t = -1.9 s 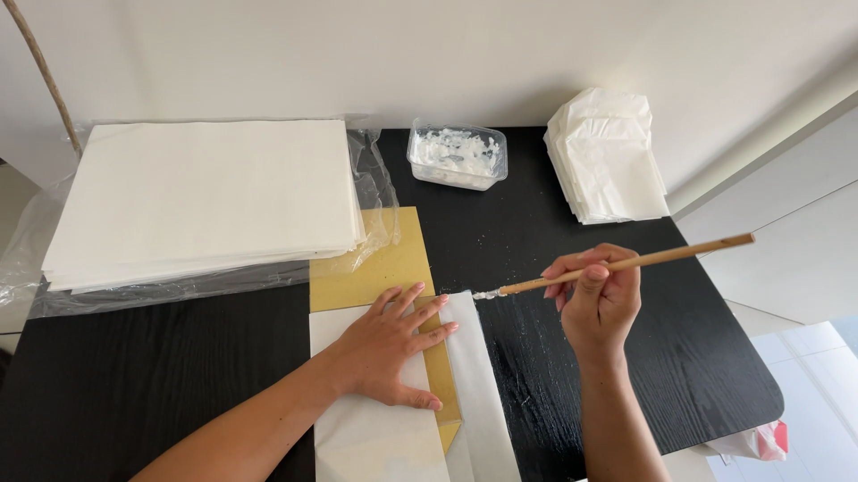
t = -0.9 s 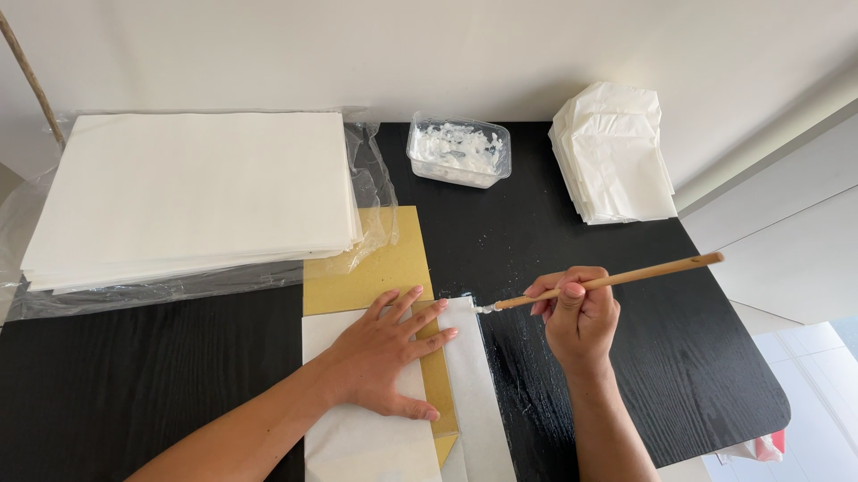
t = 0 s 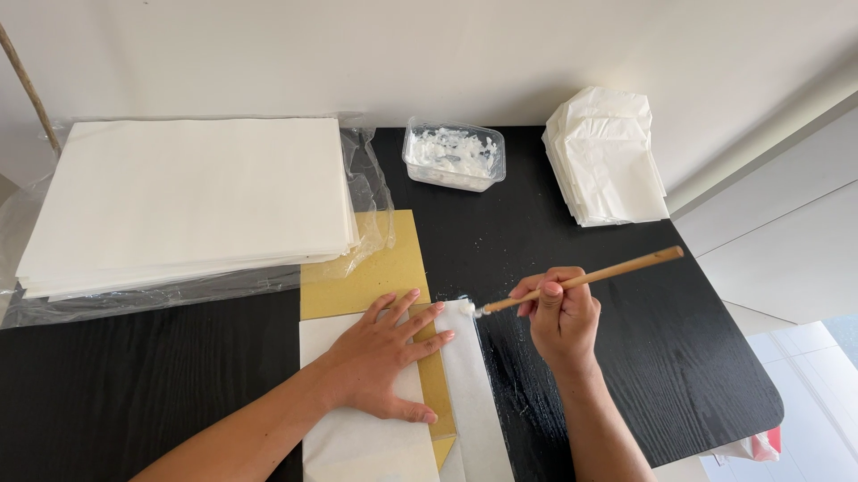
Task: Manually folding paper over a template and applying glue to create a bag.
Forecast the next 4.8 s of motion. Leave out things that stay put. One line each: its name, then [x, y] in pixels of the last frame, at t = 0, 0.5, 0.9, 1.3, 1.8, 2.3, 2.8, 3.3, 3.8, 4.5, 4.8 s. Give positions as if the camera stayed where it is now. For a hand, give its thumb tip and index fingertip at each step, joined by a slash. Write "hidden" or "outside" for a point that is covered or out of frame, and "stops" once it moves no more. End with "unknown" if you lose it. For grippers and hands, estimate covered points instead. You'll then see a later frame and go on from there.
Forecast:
wooden glue brush: [579, 281] [585, 285] [589, 290] [588, 286] [585, 281] [581, 281] [574, 283] [584, 281] [622, 276] [578, 338] [576, 338]
right hand: [550, 280]/[540, 291] [552, 284]/[543, 291] [563, 285]/[551, 288] [563, 286]/[549, 295] [564, 278]/[548, 292] [563, 279]/[542, 294] [548, 282]/[536, 296] [558, 277]/[545, 288] [585, 278]/[576, 275] [522, 326]/[527, 319] [526, 328]/[530, 330]

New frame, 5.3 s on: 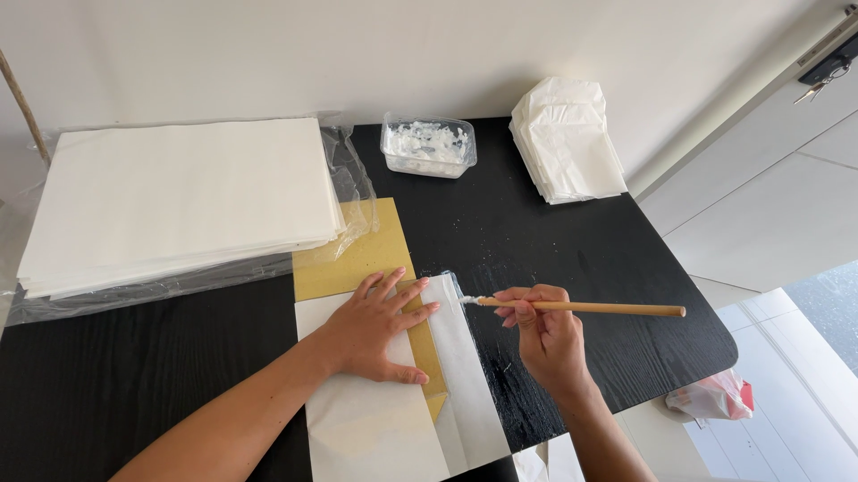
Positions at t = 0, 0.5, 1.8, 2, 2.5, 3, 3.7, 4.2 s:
wooden glue brush: [572, 307] [542, 286] [566, 316] [588, 324] [567, 324] [571, 320] [618, 335] [574, 329]
right hand: [521, 297]/[522, 300] [496, 283]/[500, 284] [520, 326]/[509, 327] [532, 326]/[531, 326] [519, 334]/[509, 334] [520, 320]/[521, 319] [545, 338]/[540, 325] [507, 322]/[516, 321]

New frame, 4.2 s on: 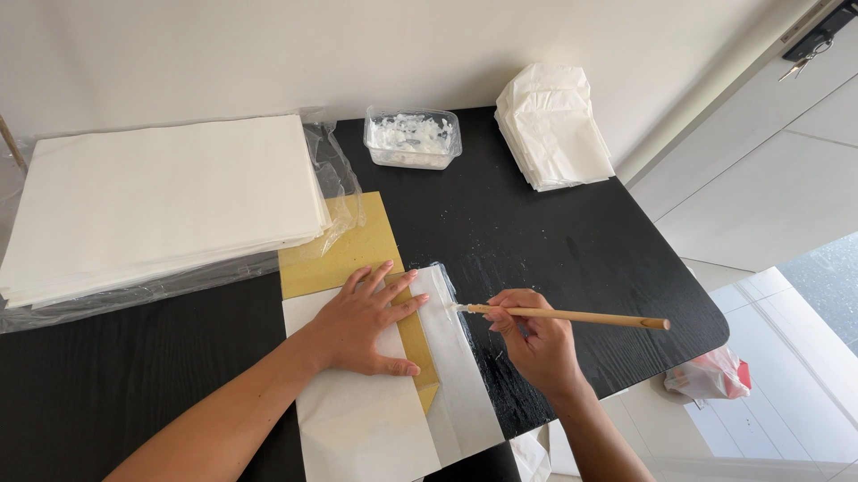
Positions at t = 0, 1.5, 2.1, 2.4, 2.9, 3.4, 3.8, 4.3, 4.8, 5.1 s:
wooden glue brush: [562, 315] [531, 304] [565, 352] [586, 376] [606, 395] [605, 391] [624, 388] [610, 392] [599, 388] [610, 394]
right hand: [495, 311]/[505, 309] [471, 288]/[481, 286] [497, 347]/[500, 334] [512, 378]/[514, 371] [530, 367]/[536, 369] [529, 390]/[529, 376] [542, 380]/[547, 375] [536, 399]/[545, 395] [529, 388]/[532, 380] [538, 404]/[543, 400]

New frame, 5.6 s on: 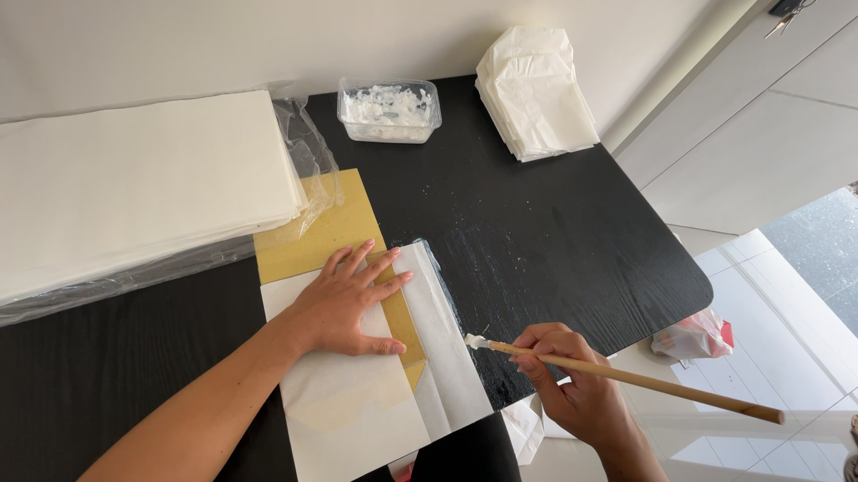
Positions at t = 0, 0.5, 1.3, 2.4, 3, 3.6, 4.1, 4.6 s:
wooden glue brush: [625, 378] [610, 382] [627, 382] [614, 380] [658, 381] [590, 343] [584, 363] [571, 313]
right hand: [522, 360]/[532, 357] [525, 385]/[534, 385] [531, 382]/[542, 384] [524, 382]/[532, 380] [547, 387]/[561, 386] [509, 351]/[520, 349] [523, 396]/[534, 405] [516, 357]/[523, 370]

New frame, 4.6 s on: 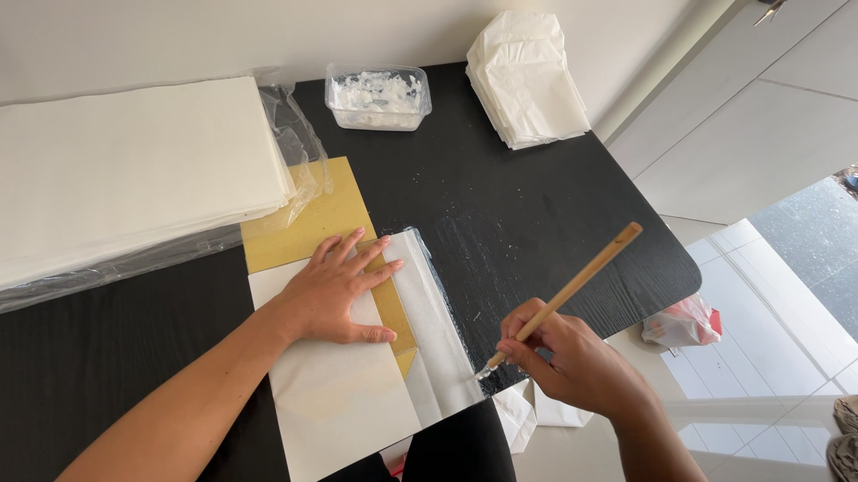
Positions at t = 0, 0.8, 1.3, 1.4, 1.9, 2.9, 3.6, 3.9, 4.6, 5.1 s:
wooden glue brush: [559, 299] [508, 231] [483, 192] [478, 184] [461, 157] [502, 218] [512, 293] [530, 304] [466, 76] [443, 111]
right hand: [504, 343]/[512, 357] [458, 273]/[470, 270] [436, 232]/[449, 229] [432, 224]/[444, 221] [418, 191]/[428, 192] [451, 256]/[462, 253] [484, 345]/[493, 346] [498, 352]/[514, 355] [434, 74]/[430, 72] [418, 93]/[433, 94]

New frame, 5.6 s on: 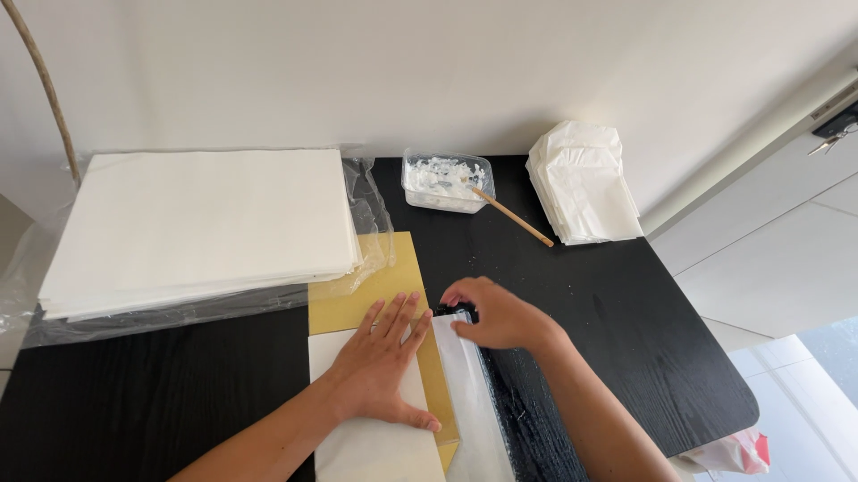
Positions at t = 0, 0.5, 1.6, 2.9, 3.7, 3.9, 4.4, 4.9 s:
white paper sheet being folded: [406, 412] [409, 418] [406, 419] [408, 432] [388, 434] stops
left hand: [441, 432]/[432, 312] [437, 431]/[420, 309] [434, 435]/[418, 311] [395, 467]/[371, 349] outside/[390, 356] outside/[391, 354] outside/[392, 352] outside/[389, 348]
right hand: [457, 325]/[442, 303] [437, 328]/[443, 320] [424, 354]/[461, 315] [556, 370]/[477, 345] [544, 369]/[465, 338] [540, 370]/[465, 338] [537, 372]/[462, 340] [452, 386]/[418, 337]

